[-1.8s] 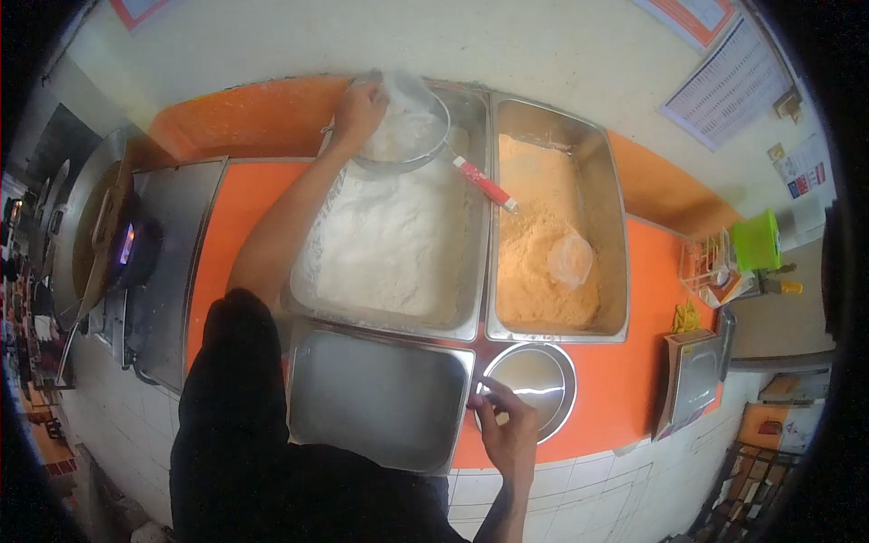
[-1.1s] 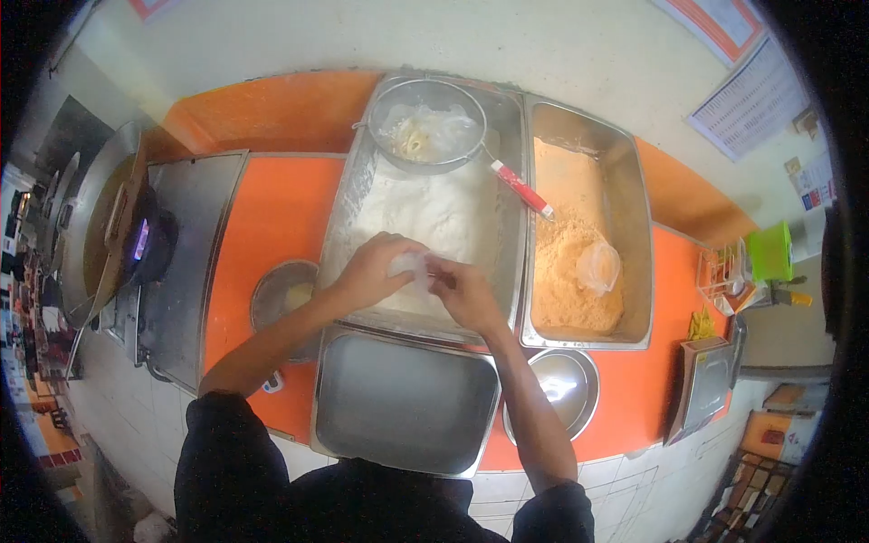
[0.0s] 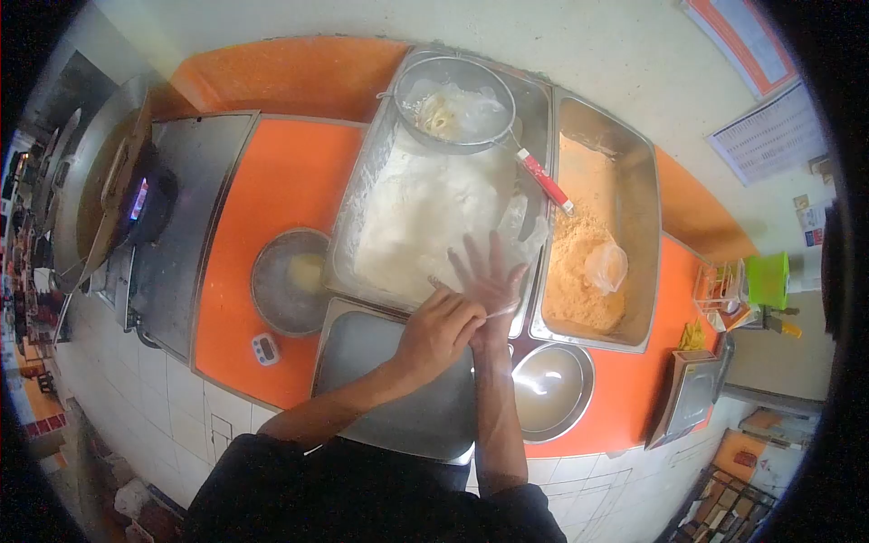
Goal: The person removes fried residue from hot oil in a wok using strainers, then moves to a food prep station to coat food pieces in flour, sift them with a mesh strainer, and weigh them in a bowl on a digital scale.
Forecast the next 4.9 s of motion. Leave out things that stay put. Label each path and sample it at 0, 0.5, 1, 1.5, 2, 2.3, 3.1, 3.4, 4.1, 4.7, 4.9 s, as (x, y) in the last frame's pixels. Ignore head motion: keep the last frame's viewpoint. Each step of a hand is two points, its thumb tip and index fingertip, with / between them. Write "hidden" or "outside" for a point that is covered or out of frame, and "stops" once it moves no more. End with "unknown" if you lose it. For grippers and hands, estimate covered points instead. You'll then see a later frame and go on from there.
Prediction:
crumpled plastic with yellowish batter bits: (434, 115) (434, 115) (434, 115) (440, 115) (429, 81) (482, 73) (614, 454) hidden hidden hidden hidden
left hand: (481, 323)/(478, 315) (491, 331)/(494, 323) (478, 299)/(475, 289) (438, 131)/(433, 121) (434, 70)/(427, 57) (507, 101)/(485, 84) (617, 504)/(625, 489) (581, 499)/(573, 483) (352, 372)/(334, 351) (344, 239)/(332, 218) (339, 236)/(324, 212)
right hand: (533, 269)/(480, 240) (449, 286)/(467, 254) (513, 252)/(471, 242) (510, 235)/(502, 227) (532, 319)/(522, 308) (572, 330)/(540, 294) (634, 466)/(630, 463) (654, 467)/(658, 460) (486, 253)/(489, 227) (455, 135)/(469, 128) (412, 156)/(421, 143)

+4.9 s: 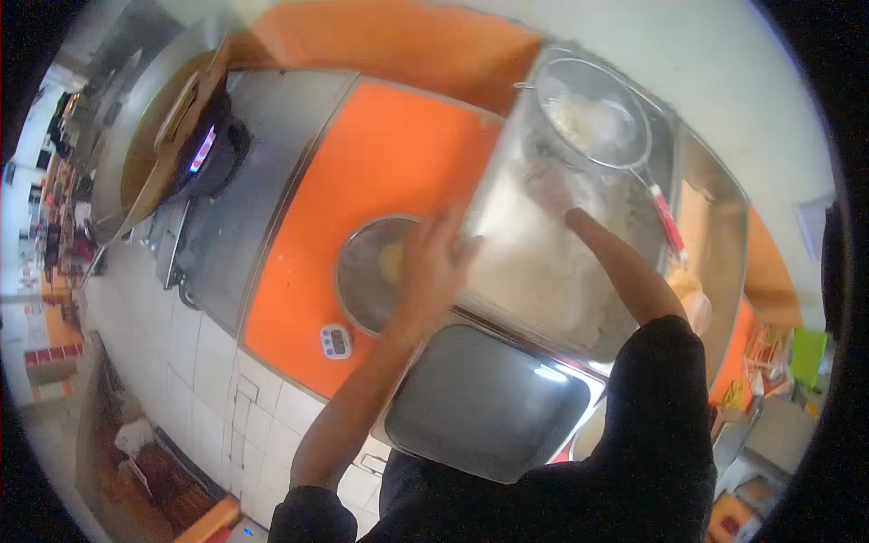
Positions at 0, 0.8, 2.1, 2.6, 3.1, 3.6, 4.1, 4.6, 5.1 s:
small steel bowl with yellow residue: (383, 274) (341, 213) (728, 446) stops
left hand: (476, 242)/(460, 209) (272, 266)/(274, 282) (472, 454)/(456, 431) (448, 253)/(434, 239) (463, 241)/(458, 243) (463, 240)/(455, 236) (465, 243)/(455, 237) (467, 243)/(458, 238) (557, 168)/(552, 139)
right hand: (538, 159)/(547, 147) (586, 242)/(556, 229) (723, 479)/(717, 484) (639, 318)/(636, 287) (584, 274)/(582, 266) (514, 269)/(519, 268) (589, 152)/(597, 156) (537, 164)/(539, 157) (501, 240)/(501, 231)

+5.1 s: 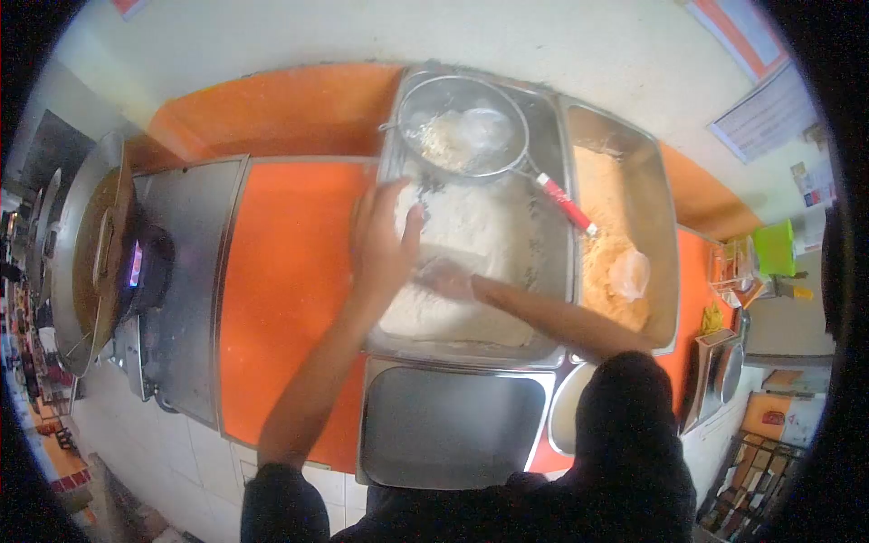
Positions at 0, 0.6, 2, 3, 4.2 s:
clear plastic bag: (483, 132) (561, 110) (460, 239) (653, 268) (644, 272)
left hand: (418, 209)/(406, 184) (568, 115)/(558, 108) (418, 245)/(414, 244) (649, 243)/(642, 236) (353, 296)/(356, 284)
right hand: (406, 280)/(407, 270) (418, 311)/(416, 301) (539, 253)/(509, 245) (459, 320)/(462, 280) (406, 278)/(402, 279)

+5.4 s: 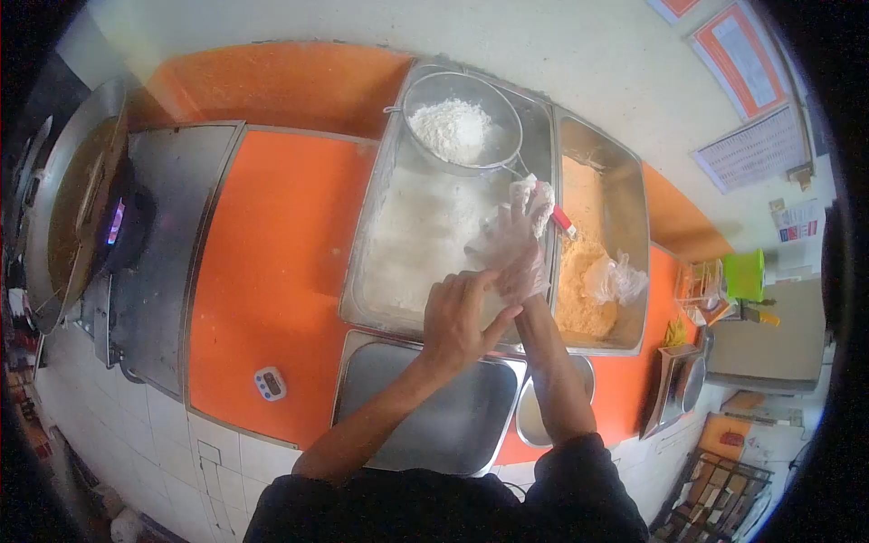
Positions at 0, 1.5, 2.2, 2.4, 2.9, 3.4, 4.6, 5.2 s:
left hand: (507, 297)/(494, 282) (363, 263)/(352, 245) stops
right hand: (535, 216)/(515, 194) (486, 185)/(498, 180) (405, 198)/(399, 179) (412, 205)/(394, 203) (401, 267)/(388, 266) (497, 128)/(492, 125) (445, 222)/(440, 219) (408, 261)/(388, 262)

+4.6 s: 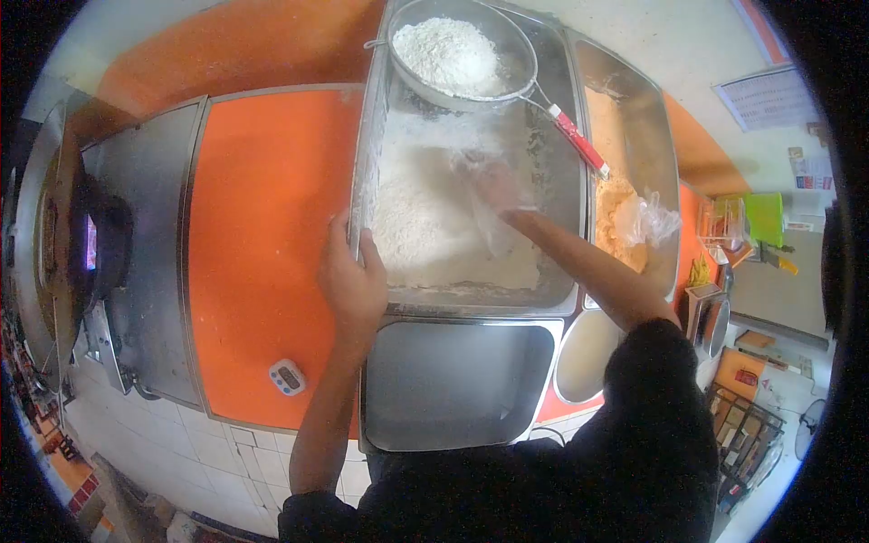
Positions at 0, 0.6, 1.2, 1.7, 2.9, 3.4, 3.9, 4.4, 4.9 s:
right hand: (458, 168)/(451, 164) (421, 222)/(396, 224) (519, 10)/(499, 11) (437, 141)/(443, 125) (469, 265)/(459, 258) (400, 213)/(387, 203) (431, 202)/(404, 202) (501, 28)/(497, 35) (389, 216)/(389, 201)

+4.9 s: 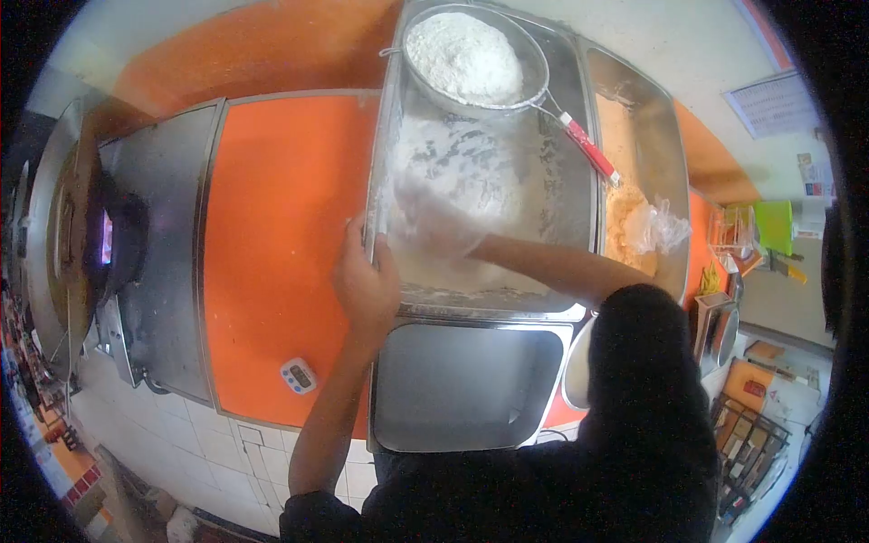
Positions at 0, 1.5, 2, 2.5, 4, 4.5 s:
right hand: (403, 221)/(404, 205) (406, 235)/(394, 224) (482, 191)/(474, 159) (464, 170)/(468, 152) (427, 213)/(415, 207) (416, 235)/(400, 240)

